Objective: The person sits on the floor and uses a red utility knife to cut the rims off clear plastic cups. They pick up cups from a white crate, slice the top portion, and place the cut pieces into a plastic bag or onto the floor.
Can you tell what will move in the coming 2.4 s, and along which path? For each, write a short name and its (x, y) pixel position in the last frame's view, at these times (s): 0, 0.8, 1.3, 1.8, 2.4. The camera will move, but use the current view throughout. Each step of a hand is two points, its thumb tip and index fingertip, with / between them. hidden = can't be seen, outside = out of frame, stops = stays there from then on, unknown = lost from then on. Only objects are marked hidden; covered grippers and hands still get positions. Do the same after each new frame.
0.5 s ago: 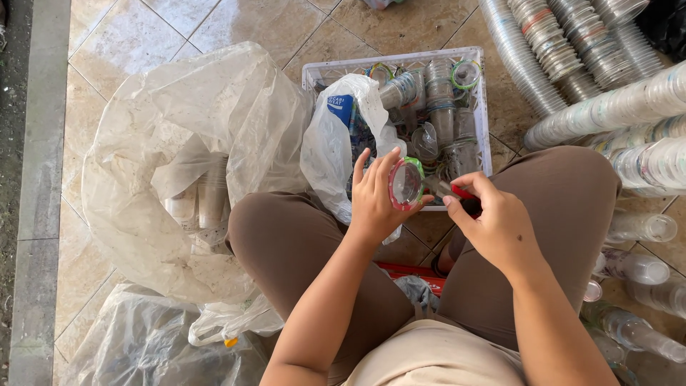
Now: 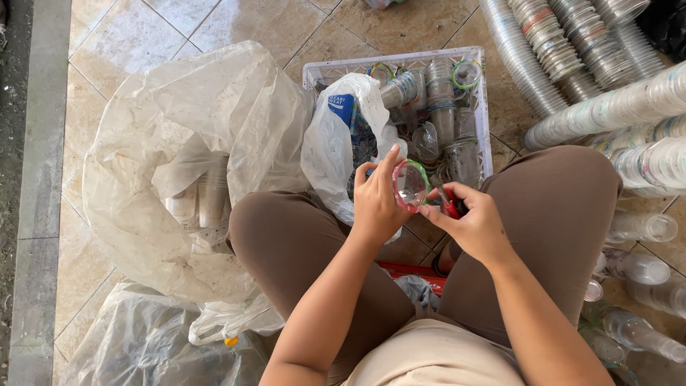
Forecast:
clear plastic cup with pink and green rim: (409, 186) (381, 172) (382, 172) (383, 174) (378, 171)
red utility knife: (451, 209) (441, 229) (443, 222) (436, 207) (429, 208)
left hand: (426, 184)/(394, 143) (401, 178)/(370, 147) (406, 182)/(369, 149) (399, 168)/(403, 156) (389, 171)/(407, 155)
right hand: (423, 212)/(430, 202) (419, 196)/(416, 192) (445, 180)/(427, 182) (423, 208)/(422, 197) (415, 207)/(416, 196)

